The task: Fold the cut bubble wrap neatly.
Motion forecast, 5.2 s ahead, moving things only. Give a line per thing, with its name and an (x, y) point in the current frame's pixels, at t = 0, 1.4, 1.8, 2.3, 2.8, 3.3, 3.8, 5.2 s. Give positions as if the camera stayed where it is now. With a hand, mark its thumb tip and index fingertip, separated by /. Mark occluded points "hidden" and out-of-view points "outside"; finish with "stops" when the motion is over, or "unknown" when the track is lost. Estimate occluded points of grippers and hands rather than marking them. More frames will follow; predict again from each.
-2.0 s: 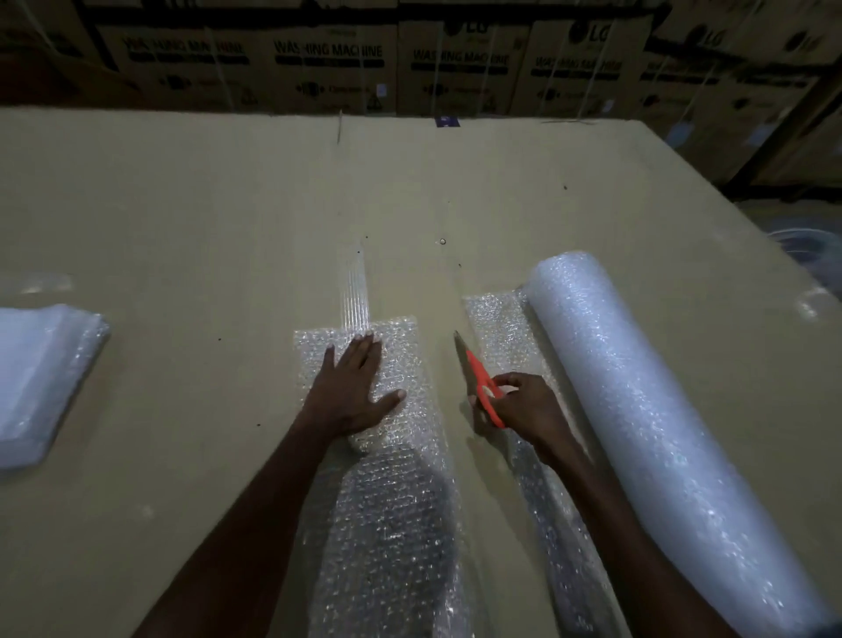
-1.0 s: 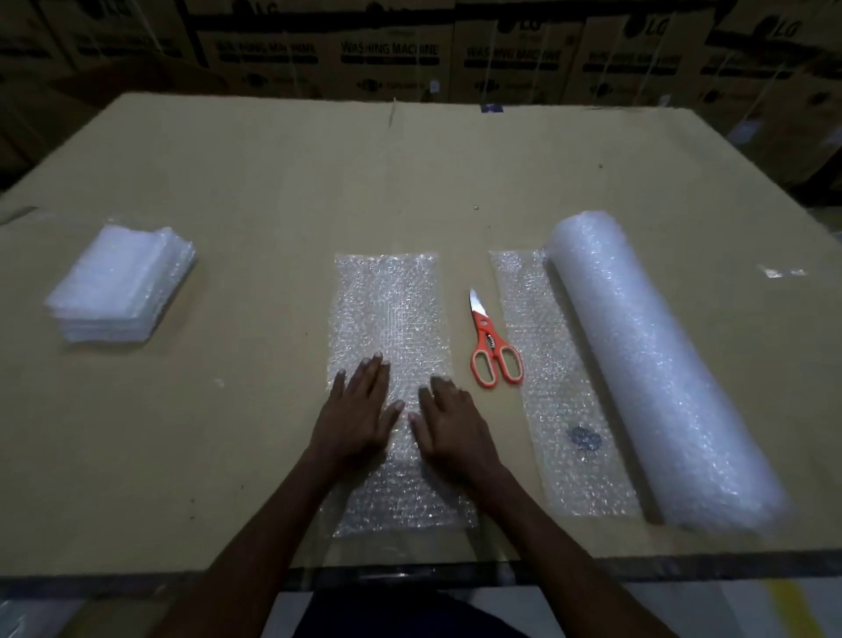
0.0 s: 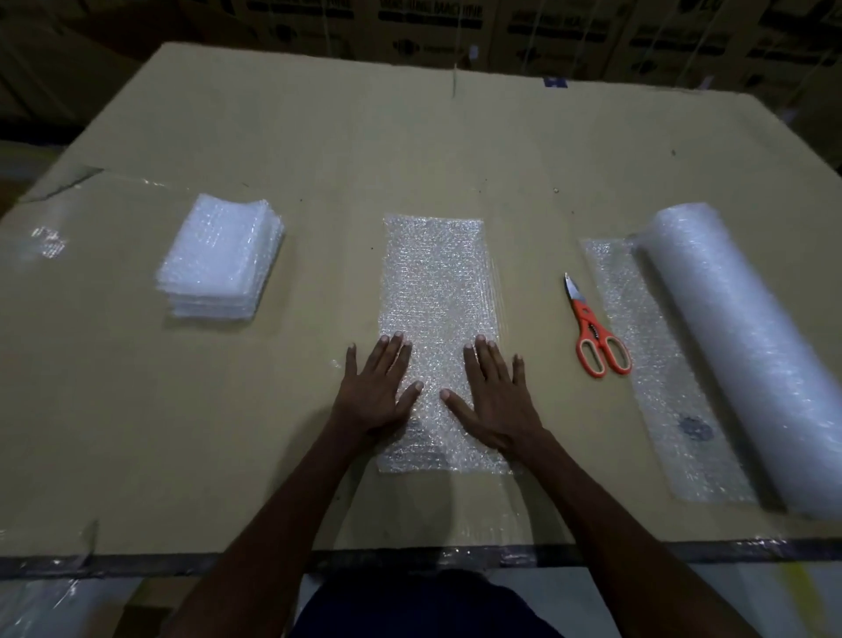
cut bubble wrap sheet: (438, 339) (443, 345) (427, 302) (436, 290) (433, 283) (432, 285) (430, 282) (442, 269)
left hand: (418, 387)/(405, 356) (403, 363)/(399, 358) (379, 262)/(384, 258) (400, 232)/(396, 233) (404, 237)/(399, 227) (414, 284)/(413, 265) (402, 278)/(395, 257) (401, 244)/(403, 239)
right hand: (445, 392)/(469, 346) (491, 376)/(490, 378) (480, 269)/(477, 270) (484, 247)/(485, 246) (465, 239)/(476, 234) (429, 285)/(441, 267) (444, 286)/(466, 262) (479, 251)/(485, 244)

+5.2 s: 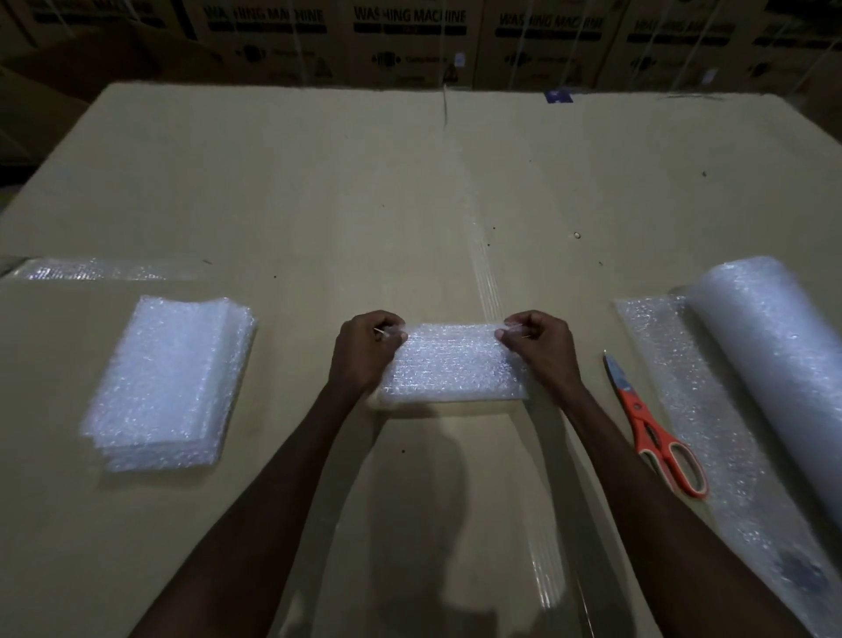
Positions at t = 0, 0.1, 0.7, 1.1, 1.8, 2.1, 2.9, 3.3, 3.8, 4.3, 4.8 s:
cut bubble wrap sheet: (454, 363) (450, 363) (450, 348) (457, 368) (467, 355) (468, 364) (464, 416) (325, 417) (123, 359) (141, 357) (155, 367)
left hand: (401, 335)/(403, 328) (398, 337)/(397, 327) (401, 354)/(401, 349) (430, 391)/(415, 397) (438, 348)/(430, 321) (438, 356)/(430, 341) (427, 397)/(424, 392) (298, 396)/(298, 389) (112, 344)/(102, 350) (123, 340)/(107, 321) (153, 369)/(149, 330)
right hand: (498, 336)/(506, 328) (492, 334)/(501, 325) (470, 344)/(483, 328) (451, 380)/(463, 344) (489, 349)/(514, 334) (484, 356)/(495, 361) (483, 398)/(495, 384) (374, 410)/(385, 386) (190, 348)/(224, 334) (193, 343)/(222, 336) (172, 371)/(203, 327)

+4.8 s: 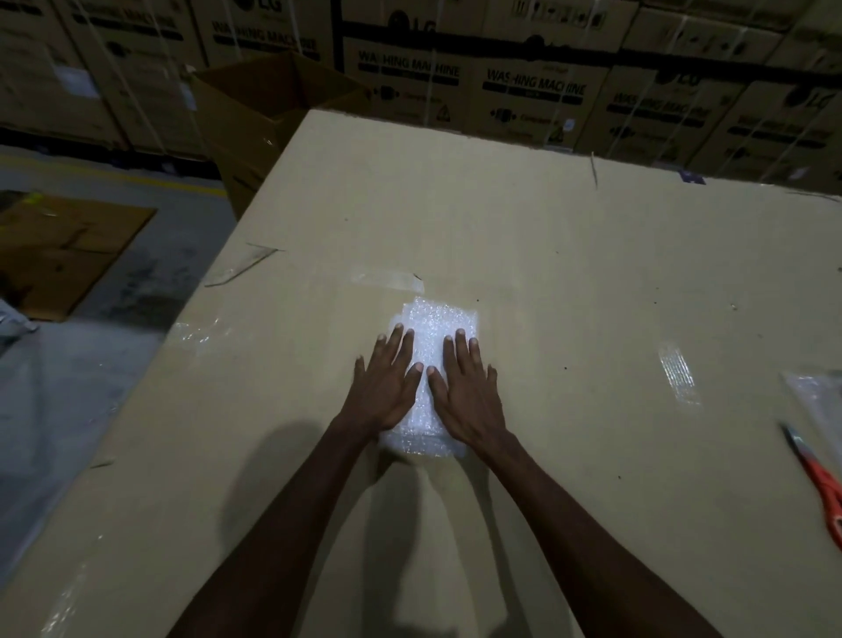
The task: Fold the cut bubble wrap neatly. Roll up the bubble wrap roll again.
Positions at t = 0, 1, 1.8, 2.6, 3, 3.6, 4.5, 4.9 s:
cut bubble wrap sheet: (429, 364) (449, 368) (475, 344) (427, 372) (419, 382) (424, 375) stops
stack of folded bubble wrap: (425, 401) (444, 389) (474, 347) (427, 401) stops
left hand: (417, 365)/(407, 330) (429, 374)/(426, 345) (438, 358)/(445, 351) (419, 359)/(411, 319) (407, 373)/(408, 335) (420, 358)/(411, 313) (821, 526)/(752, 454) outside/(777, 491)
right hand: (434, 369)/(452, 336) (456, 368)/(456, 354) (481, 362)/(498, 323) (443, 362)/(470, 330) (428, 380)/(447, 337) (449, 359)/(469, 317) (841, 527)/(831, 489) outside

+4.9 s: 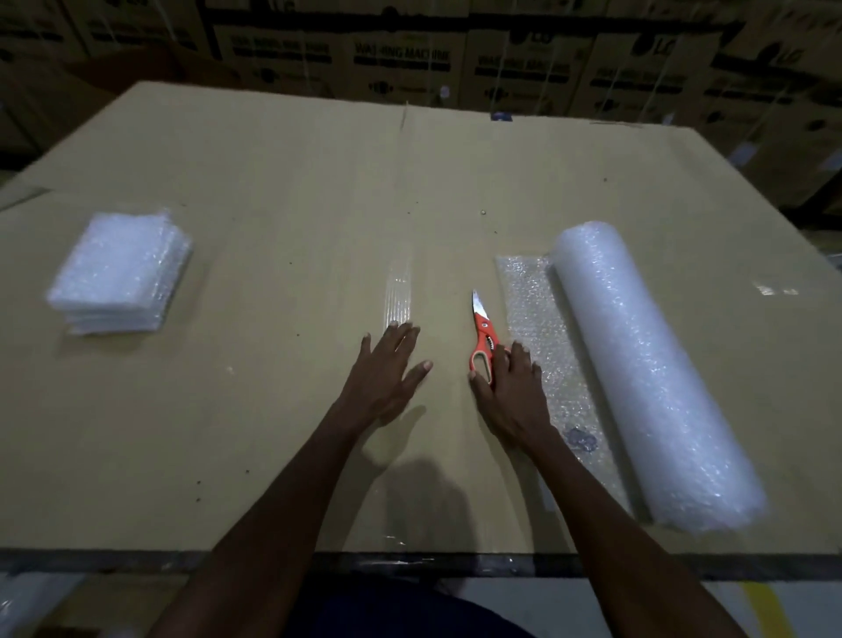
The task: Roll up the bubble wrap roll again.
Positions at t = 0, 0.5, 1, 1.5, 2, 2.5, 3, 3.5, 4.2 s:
orange-handled scissors: (485, 338) (362, 351) (370, 346) stops
bubble wrap roll: (647, 368) (647, 368) (647, 368) (623, 365) (590, 363) (541, 364) (500, 343) (372, 267) (338, 243)
left hand: (426, 360)/(413, 329) (341, 352)/(333, 326) (490, 341)/(491, 307) (596, 350)/(631, 307) (536, 308)/(577, 310) (484, 335)/(540, 307) (441, 331)/(489, 292) (340, 284)/(346, 232) (316, 225)/(311, 202)
right hand: (474, 373)/(498, 352) (352, 388)/(383, 355) (564, 337)/(602, 324) (614, 368)/(663, 340) (576, 376)/(634, 349) (513, 390)/(584, 362) (495, 394)/(541, 341) (405, 309)/(410, 254) (366, 265)/(379, 208)

